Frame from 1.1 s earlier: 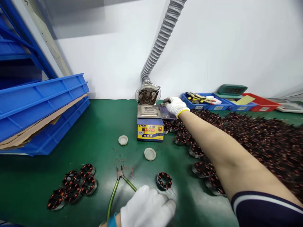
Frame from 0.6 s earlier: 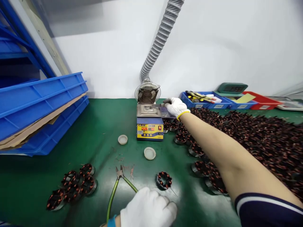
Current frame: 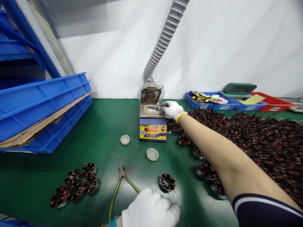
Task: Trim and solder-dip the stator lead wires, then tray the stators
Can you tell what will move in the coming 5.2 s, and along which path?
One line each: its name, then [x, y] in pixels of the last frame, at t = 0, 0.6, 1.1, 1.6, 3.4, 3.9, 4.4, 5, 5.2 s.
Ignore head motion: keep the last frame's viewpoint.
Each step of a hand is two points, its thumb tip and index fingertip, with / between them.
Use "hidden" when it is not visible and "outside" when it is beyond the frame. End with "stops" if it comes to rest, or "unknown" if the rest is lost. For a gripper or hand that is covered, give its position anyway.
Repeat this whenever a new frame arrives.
left hand: [174, 221]/[169, 214] [177, 221]/[168, 213] [173, 217]/[168, 211] [173, 218]/[168, 211] outside/[168, 212] outside/[166, 211] outside/[166, 211] stops

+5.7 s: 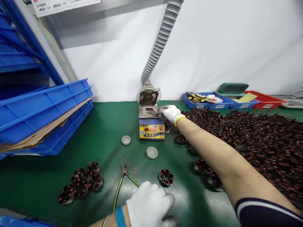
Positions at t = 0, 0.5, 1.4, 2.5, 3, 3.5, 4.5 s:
thin metal solder scraper: [156, 112] [172, 105] [157, 118] [157, 123] stops
copper-wound black stator: hidden hidden hidden [154, 172] [145, 166] [161, 183] [166, 187]
left hand: outside/[166, 204] outside/[167, 205] [176, 222]/[167, 204] unknown
right hand: [157, 108]/[157, 110] [177, 102]/[178, 103] [162, 121]/[157, 117] [157, 174]/[149, 166] [158, 163]/[153, 154] [166, 169]/[164, 173] [177, 184]/[173, 189]

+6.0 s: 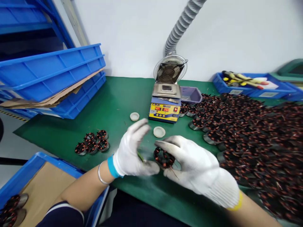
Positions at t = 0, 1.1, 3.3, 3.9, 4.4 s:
copper-wound black stator: [164, 157] [175, 132] [173, 72] [174, 70] [195, 122]
left hand: [158, 160]/[148, 144] [153, 136]/[150, 143] [178, 195]/[176, 172] [181, 202]/[175, 177] [178, 193]/[180, 173]
right hand: [169, 163]/[156, 144] [175, 139]/[173, 126] [171, 83]/[168, 80] [164, 78]/[173, 78] [189, 135]/[193, 119]

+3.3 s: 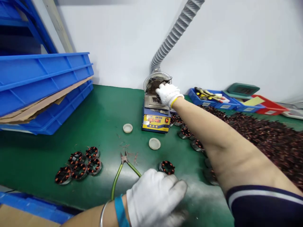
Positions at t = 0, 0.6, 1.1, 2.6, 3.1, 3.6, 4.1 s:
copper-wound black stator: [163, 87] [163, 85] [187, 133] hidden [185, 176] stops
copper-wound black stator: hidden hidden hidden [153, 152] [150, 154] [157, 165] [162, 185]
left hand: [190, 219]/[182, 190] outside/[181, 197] [200, 224]/[191, 195] [166, 157]/[151, 145] [161, 164]/[149, 143] [156, 174]/[160, 156] [155, 192]/[168, 172]
right hand: [162, 96]/[158, 93] [155, 92]/[162, 92] [184, 147]/[184, 130] [166, 156]/[161, 154] [173, 149]/[165, 145] [178, 178]/[172, 177] [172, 167]/[170, 172]

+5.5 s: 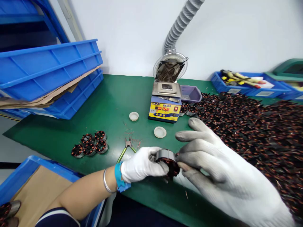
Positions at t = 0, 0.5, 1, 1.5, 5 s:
copper-wound black stator: [168, 163] [166, 167] [178, 137] [166, 139] [194, 101]
left hand: [173, 168]/[172, 166] [173, 165]/[171, 162] [155, 147]/[154, 156] [155, 136]/[148, 145] [171, 180]/[166, 167]
right hand: [181, 161]/[182, 166] [169, 164]/[154, 147] [183, 143]/[168, 126] [172, 143]/[159, 131] [192, 108]/[197, 98]

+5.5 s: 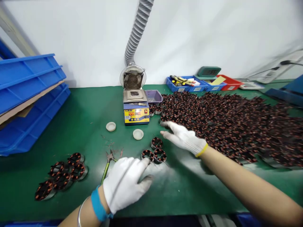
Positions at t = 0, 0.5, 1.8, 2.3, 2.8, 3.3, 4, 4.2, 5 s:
copper-wound black stator: hidden [157, 125] [136, 179] [134, 164] [139, 163] [122, 142] [140, 138] [140, 137] [140, 135]
left hand: [148, 173]/[148, 164] [140, 156]/[134, 138] [124, 139]/[130, 161] [125, 140]/[136, 152] [132, 147]/[140, 159] [129, 143]/[125, 133] [132, 155]/[133, 160] [109, 140]/[116, 144] [129, 150]/[123, 160]

